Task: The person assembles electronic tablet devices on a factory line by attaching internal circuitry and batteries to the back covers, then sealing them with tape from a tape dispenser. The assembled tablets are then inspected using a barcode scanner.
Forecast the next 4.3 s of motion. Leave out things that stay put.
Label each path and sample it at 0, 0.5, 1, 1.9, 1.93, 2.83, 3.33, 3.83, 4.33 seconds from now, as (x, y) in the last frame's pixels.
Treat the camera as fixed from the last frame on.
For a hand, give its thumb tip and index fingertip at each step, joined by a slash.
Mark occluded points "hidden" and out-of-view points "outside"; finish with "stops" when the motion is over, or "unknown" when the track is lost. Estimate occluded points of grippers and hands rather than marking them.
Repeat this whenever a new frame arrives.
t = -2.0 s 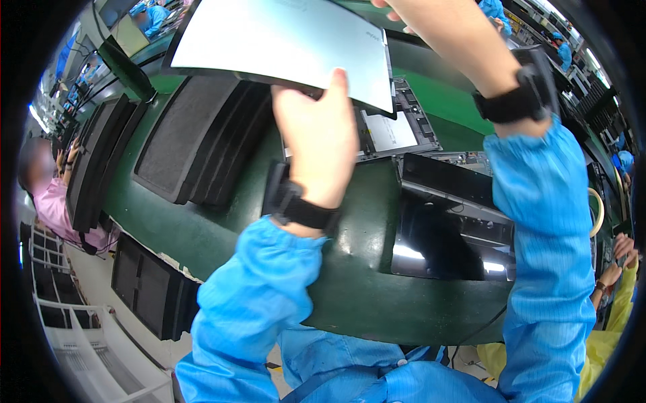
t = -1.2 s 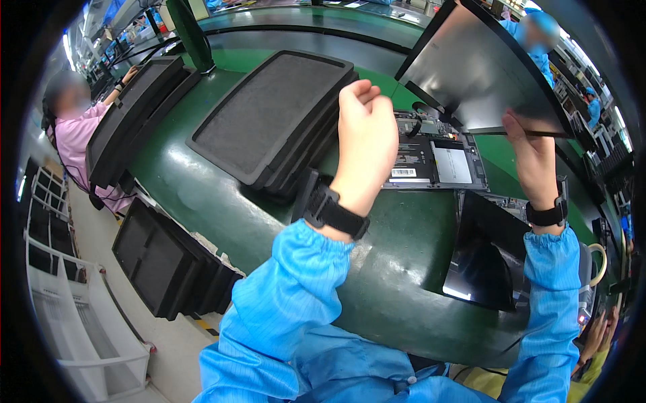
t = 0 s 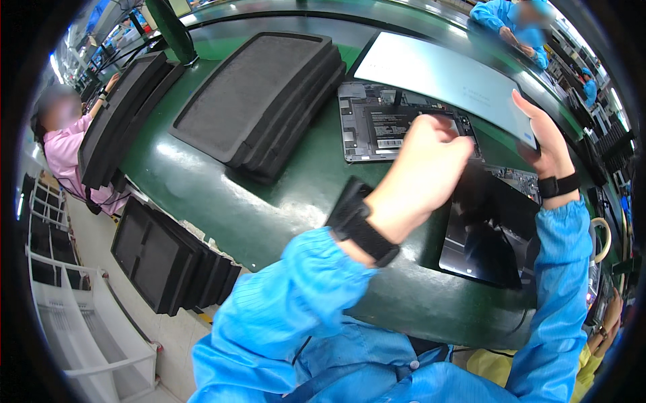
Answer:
tablet display with lit screen: (449, 81) (453, 99) (445, 110) (460, 96) (460, 96) (483, 118) (467, 108) stops
left hand: (461, 137)/(448, 123) (375, 100)/(378, 83) (378, 122)/(379, 103) (362, 105)/(365, 93) (363, 105)/(366, 94) (399, 110)/(401, 84) (405, 113)/(408, 102) (406, 111)/(408, 103) (392, 105)/(388, 86)
right hand: (515, 91)/(502, 98) (513, 97)/(503, 104) (501, 101)/(496, 112) (507, 102)/(498, 112) (506, 102)/(498, 112) (521, 116)/(510, 126) (517, 118)/(516, 127) (514, 119)/(509, 126) (512, 117)/(506, 125)

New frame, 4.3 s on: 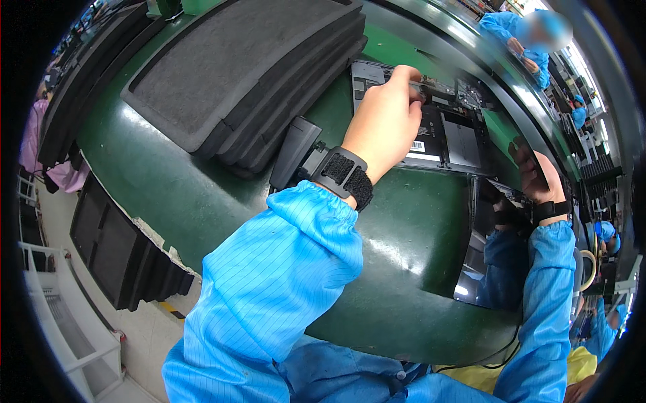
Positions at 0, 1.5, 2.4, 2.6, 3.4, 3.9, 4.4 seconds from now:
tablet display with lit screen: (485, 119) (476, 125) (489, 170) (489, 163) (386, 30) (393, 29) (497, 143)
left hand: (417, 102)/(415, 79) (406, 96)/(407, 89) (481, 220)/(474, 191) (424, 121)/(431, 132) outside outside (451, 119)/(460, 83)
right hand: (525, 140)/(516, 145) (525, 151)/(518, 155) (524, 240)/(506, 217) (538, 256)/(518, 244) (488, 67)/(471, 77) (466, 63)/(462, 63) (557, 100)/(542, 113)

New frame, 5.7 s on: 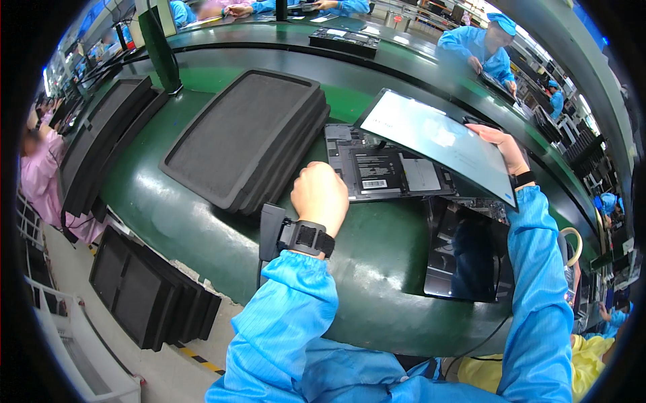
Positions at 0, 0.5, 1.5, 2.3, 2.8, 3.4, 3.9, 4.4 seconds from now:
tablet display with lit screen: (442, 143) (423, 170) (449, 249) (544, 215) (498, 276) (457, 312) (436, 320) (248, 324)
tablet back cover with battery and circuitry: (389, 166) (357, 139) (426, 234) (533, 280) (490, 280) (442, 302) hidden hidden
left hand: (329, 173)/(319, 177) (349, 171)/(360, 163) (330, 253)/(344, 235) (434, 269)/(448, 257) (423, 266)/(440, 266) (397, 321)/(404, 310) (372, 351)/(373, 328) (167, 354)/(182, 333)
right hand: (483, 134)/(468, 126) (479, 148)/(463, 141) (538, 231)/(524, 211) (561, 278)/(545, 253) (569, 275)/(560, 259) (532, 289)/(521, 277) (536, 302)/(532, 294) (328, 322)/(317, 320)

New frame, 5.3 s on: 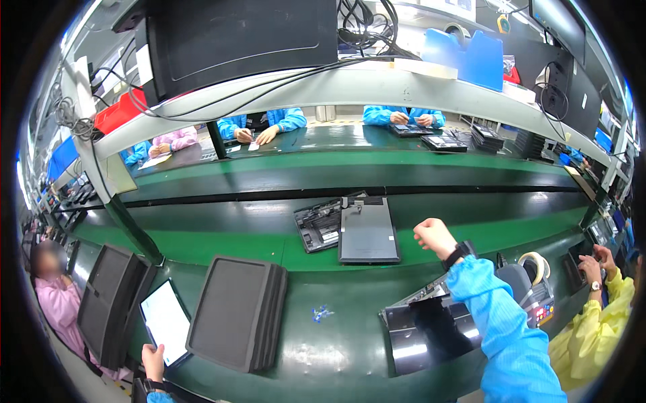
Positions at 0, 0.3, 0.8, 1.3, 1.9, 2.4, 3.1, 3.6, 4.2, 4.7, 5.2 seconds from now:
silver-backed display panel: (367, 231) (362, 231) (352, 235) (391, 224) (426, 288) (422, 317) (364, 359) (347, 377) (370, 378) stops
tablet back cover with battery and circuitry: (320, 226) (320, 226) (306, 227) (342, 213) (356, 288) (360, 321) (308, 384) (292, 387) (358, 383) stops
black glossy tablet screen: (432, 334) (432, 334) (432, 334) (432, 334) (432, 334) (432, 334) (432, 334) (432, 334) (432, 329) (452, 311) (444, 294)
left hand: (159, 348)/(153, 349) (194, 298)/(197, 299) (292, 232)/(286, 241) (327, 217)/(336, 222) (342, 323)/(344, 312) (351, 364)/(349, 349) outside/(327, 401) outside (371, 394)/(356, 386) (384, 329)/(384, 340) (379, 315)/(384, 329)
right hand: (415, 229)/(415, 232) (374, 223)/(386, 228) (366, 226)/(374, 233) (405, 216)/(403, 223) (442, 267)/(428, 271) (440, 300)/(430, 299) (376, 344)/(368, 338) (365, 377)/(365, 361) (479, 333)/(488, 327) (507, 292)/(492, 295) (503, 272)/(492, 279)

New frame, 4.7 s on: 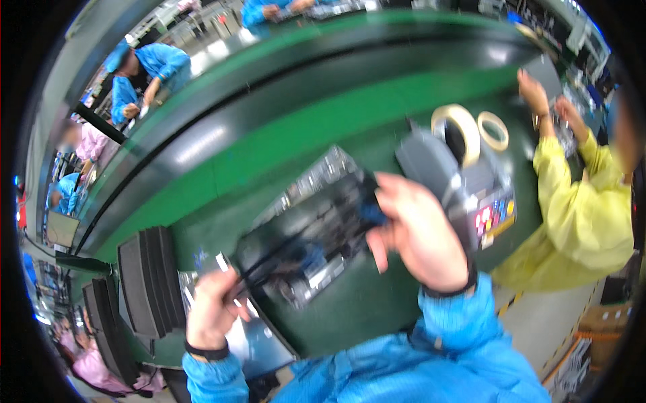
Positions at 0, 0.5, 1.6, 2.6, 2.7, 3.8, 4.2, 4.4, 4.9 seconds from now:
black glossy tablet screen: (308, 230) (277, 194) (324, 218) (327, 227) (326, 227) (252, 236) (277, 258) (285, 267) (305, 291)
small piece of masking tape: hidden hidden hidden hidden hidden (479, 237) (510, 240) (478, 255) (336, 248)
left hand: (229, 269)/(238, 281) (212, 256)/(221, 272) (285, 272)/(280, 294) (269, 217)/(252, 223) (269, 212)/(252, 217) (202, 272)/(216, 259) (227, 310)/(223, 280) (236, 323)/(233, 287) (269, 352)/(260, 324)
right hand: (389, 193)/(368, 199) (367, 158)/(354, 173) (390, 194)/(387, 178) (371, 227)/(380, 233) (370, 227)/(378, 233) (503, 233)/(492, 235) (508, 242)/(500, 246) (488, 255)/(480, 259) (334, 247)/(349, 249)

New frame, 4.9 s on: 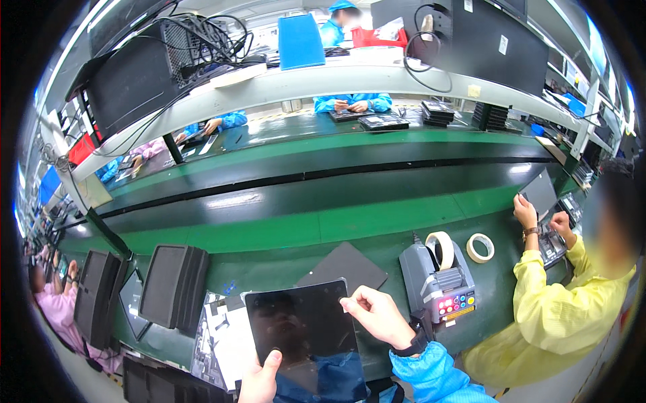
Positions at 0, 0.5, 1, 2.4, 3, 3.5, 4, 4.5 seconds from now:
black glossy tablet screen: (305, 343) (301, 348) (303, 346) (325, 378) (317, 399) (312, 400) outside (288, 257)
small piece of masking tape: (345, 305) (345, 314) hidden hidden hidden hidden hidden (331, 284)
small piece of masking tape: (450, 323) (450, 323) (450, 323) (455, 323) (389, 353) (284, 376) (290, 381) (244, 224)
left hand: (281, 354)/(276, 340) (275, 358)/(275, 346) (283, 364)/(284, 347) (272, 382)/(254, 370) (293, 377)/(280, 363) (284, 374)/(271, 359) (275, 382)/(259, 369) (226, 229)/(226, 224)
right hand: (344, 303)/(353, 309) (356, 308)/(351, 312) (358, 320)/(341, 329) (458, 322)/(451, 323) (317, 372)/(319, 361) (306, 371)/(304, 360) (309, 378)/(309, 371) (388, 354)/(387, 355)

